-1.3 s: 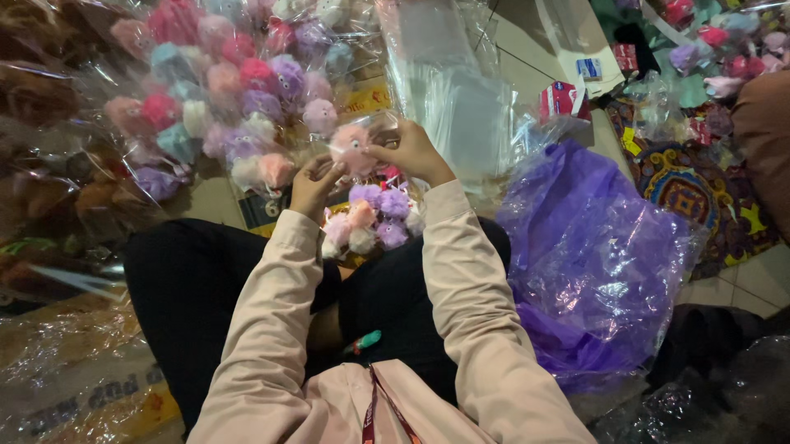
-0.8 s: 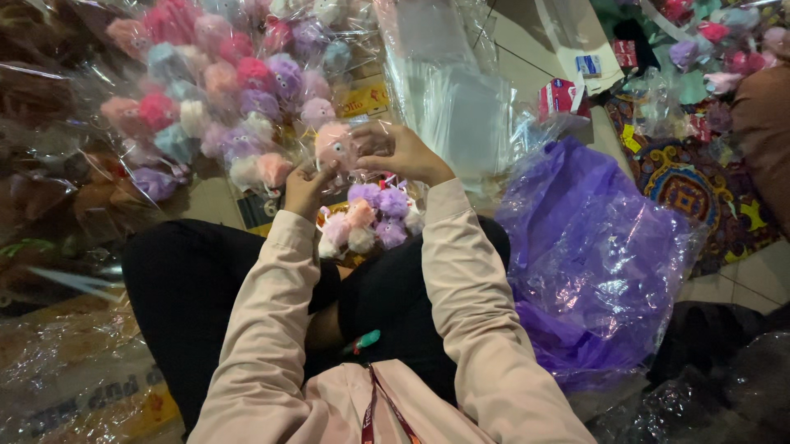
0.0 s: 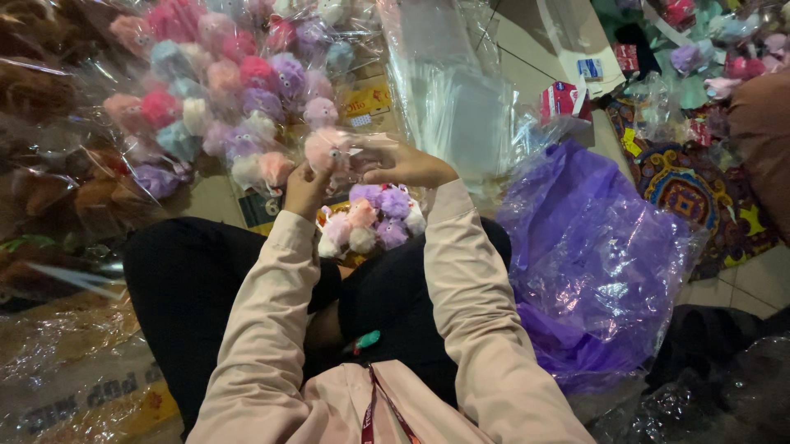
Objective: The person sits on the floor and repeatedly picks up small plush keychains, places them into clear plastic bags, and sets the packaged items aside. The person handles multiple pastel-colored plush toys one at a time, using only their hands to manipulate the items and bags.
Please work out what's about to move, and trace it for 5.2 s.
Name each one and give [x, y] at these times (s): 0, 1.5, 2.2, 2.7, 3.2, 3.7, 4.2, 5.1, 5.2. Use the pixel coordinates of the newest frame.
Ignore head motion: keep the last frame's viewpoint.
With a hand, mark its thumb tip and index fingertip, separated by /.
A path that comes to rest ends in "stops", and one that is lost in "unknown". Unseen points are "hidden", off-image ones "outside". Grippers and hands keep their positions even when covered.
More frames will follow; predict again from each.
peach plush keychain: [326, 149] [371, 109] [350, 124] [354, 124] [343, 127] [328, 134] [330, 137] [338, 136] [338, 137]
small clear plastic bag: [352, 150] [360, 105] [353, 120] [353, 121] [349, 125] [335, 131] [329, 136] [326, 141] [326, 142]
left hand: [334, 158]/[330, 165] [347, 132]/[340, 125] [334, 137]/[329, 145] [344, 144]/[331, 142] [325, 133]/[324, 138] [306, 141]/[311, 150] [307, 143]/[309, 148] [337, 168]/[315, 141] [341, 179]/[315, 142]
right hand: [357, 180]/[337, 143] [385, 120]/[385, 89] [360, 138]/[360, 115] [363, 135]/[365, 115] [352, 137]/[356, 112] [340, 148]/[341, 128] [338, 146]/[350, 144] [344, 146]/[358, 125] [344, 151]/[357, 129]

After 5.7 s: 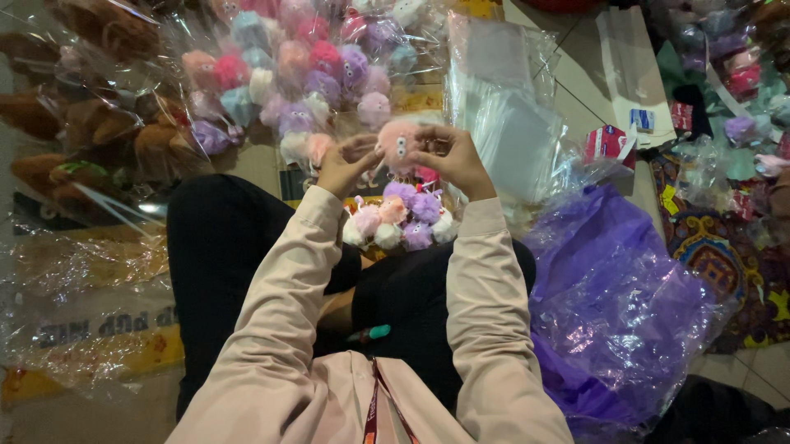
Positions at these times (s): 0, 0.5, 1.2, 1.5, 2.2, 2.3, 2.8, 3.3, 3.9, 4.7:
peach plush keychain: [399, 144] [389, 147] [374, 147] [382, 165] [352, 159] [340, 149] [311, 121] [291, 113] [312, 125] [341, 133]
small clear plastic bag: [396, 144] [399, 146] [391, 146] [390, 165] [353, 160] [341, 150] [314, 126] [298, 119] [314, 128] [342, 135]
small clear plastic bag: hidden hidden hidden hidden hidden hidden hidden [518, 129] [521, 130] [357, 173]
left hand: [388, 150]/[380, 133] [387, 157]/[379, 137] [396, 159]/[380, 148] [382, 167]/[377, 155] [367, 175]/[351, 152] [352, 161]/[334, 143] [317, 121]/[302, 113] [304, 116]/[252, 85] [325, 121]/[258, 77] [329, 162]/[320, 161]
right hand: [403, 158]/[411, 135] [403, 172]/[399, 136] [397, 168]/[390, 135] [409, 177]/[395, 149] [479, 130]/[484, 115] [486, 133]/[493, 120] [490, 155]/[506, 143] [504, 154]/[505, 147] [510, 128]/[510, 128] [392, 168]/[392, 154]

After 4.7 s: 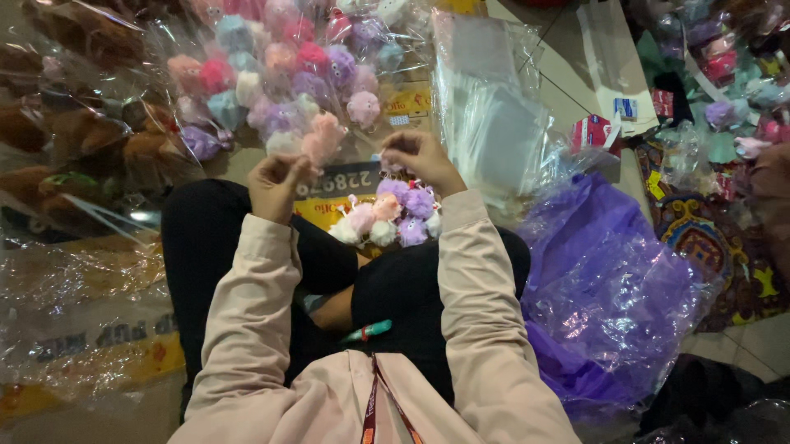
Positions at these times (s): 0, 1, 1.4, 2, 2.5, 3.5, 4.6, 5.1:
pale pink plush keychain: [393, 160] [391, 160] [390, 171] [352, 169] [359, 143] [316, 156] [406, 122] [449, 106]
small clear plastic bag: [346, 166] [350, 235] [351, 247] [348, 245] [333, 231] [334, 245] [348, 223] [388, 203]
left hand: [317, 157]/[308, 157] [340, 195]/[339, 185] [350, 209]/[342, 208] [340, 184]/[341, 180] [325, 166]/[332, 170] [320, 165]/[329, 185] [365, 197]/[349, 166] [412, 177]/[403, 169]
right hand: [379, 160]/[379, 147] [390, 177]/[387, 150] [394, 177]/[387, 164] [339, 187]/[343, 158] [357, 155]/[361, 131] [331, 194]/[327, 182] [396, 128]/[396, 108] [445, 110]/[451, 88]

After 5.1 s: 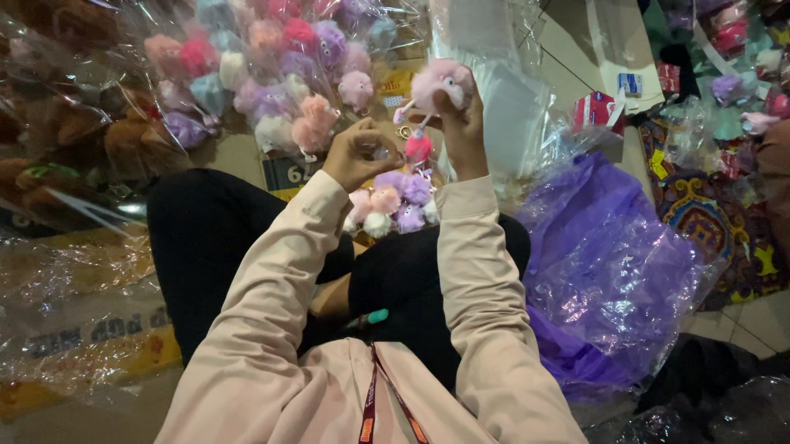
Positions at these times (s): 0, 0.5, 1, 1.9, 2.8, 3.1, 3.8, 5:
pale pink plush keychain: [442, 86] [405, 126] [394, 125] [376, 148] [396, 144] [401, 140] [399, 141] [379, 160]
small clear plastic bag: [380, 191] [383, 172] [390, 166] [381, 151] [401, 133] [405, 133] [400, 141] [385, 153]
left hand: [405, 163]/[395, 155] [405, 144]/[390, 115] [396, 137]/[387, 129] [388, 160]/[383, 138] [402, 156]/[404, 141] [404, 150]/[404, 134] [398, 124]/[404, 116] [391, 184]/[381, 165]
right hand: [438, 90]/[444, 66] [394, 133]/[391, 112] [385, 127]/[383, 115] [377, 146]/[384, 144] [413, 112]/[411, 100] [411, 113]/[417, 101] [393, 136]/[399, 116] [392, 157]/[385, 140]

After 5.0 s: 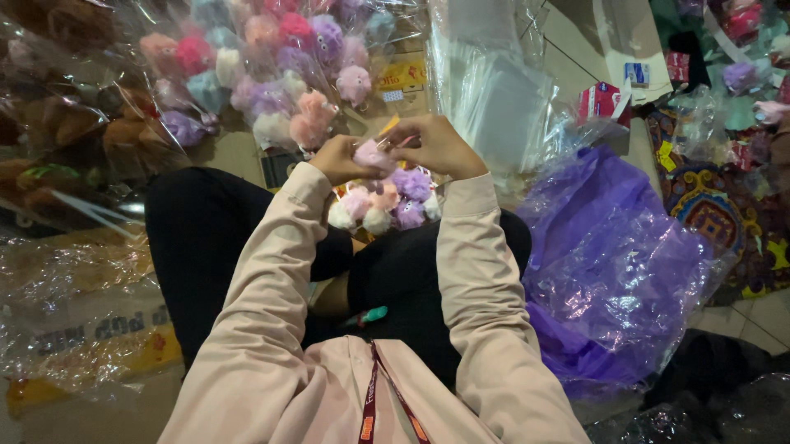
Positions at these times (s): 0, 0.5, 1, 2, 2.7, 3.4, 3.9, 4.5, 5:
pale pink plush keychain: [374, 155] [383, 167] [325, 140] [332, 143] [301, 112] [296, 138] stops
small clear plastic bag: [381, 148] [387, 163] [326, 141] [333, 144] [303, 113] [299, 138] stops
small clear plastic bag: hidden hidden hidden [514, 100] [516, 103] [382, 161] [357, 184] [330, 210] [329, 210]
left hand: [390, 180]/[380, 160] [407, 185]/[397, 166] [334, 139]/[315, 125] [343, 144]/[326, 106] [305, 113]/[300, 77] [331, 133]/[322, 134] [351, 181]/[346, 171] [330, 163]/[325, 141] [330, 172]/[320, 165]
right hand: [389, 152]/[382, 135] [395, 174]/[391, 173] [462, 98]/[462, 84] [482, 129]/[497, 124] [491, 119]/[492, 120] [379, 167]/[376, 158] [369, 142]/[370, 148] [385, 191]/[383, 177] [381, 193]/[378, 166]

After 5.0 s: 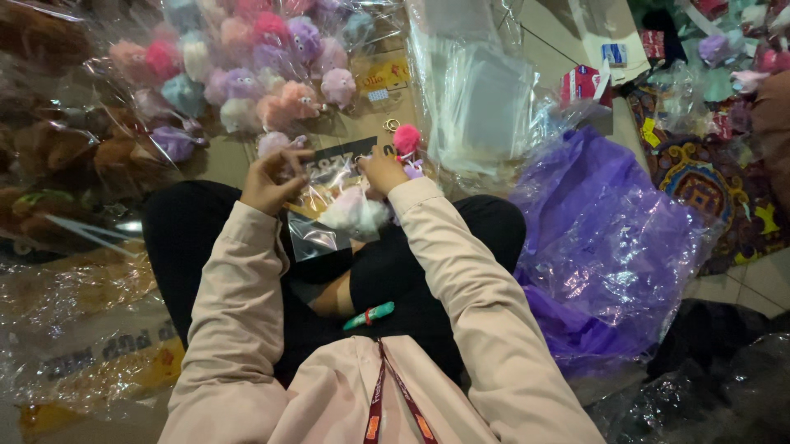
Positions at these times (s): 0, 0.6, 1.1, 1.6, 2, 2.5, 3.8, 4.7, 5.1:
purple plush keychain: [374, 173] [361, 143] [387, 102] [372, 98] [365, 96] [369, 114] [360, 143] [356, 164] [353, 163]
small clear plastic bag: [316, 216] [321, 229] [354, 188] [364, 176] [361, 179] [364, 196] [350, 201] stops
left hand: [314, 178]/[303, 173] [323, 180]/[315, 169] [372, 148]/[349, 101] [377, 119]/[363, 94] [359, 113]/[359, 127] [368, 134]/[362, 140] [372, 179]/[363, 167] [362, 179]/[353, 169] [351, 171]/[346, 167]
right hand: [369, 195]/[364, 169] [354, 166]/[356, 138] [394, 101]/[390, 85] [389, 103]/[384, 84] [386, 104]/[390, 103] [366, 132]/[368, 100] [365, 160]/[358, 131] [362, 186]/[348, 153] [352, 169]/[345, 150]

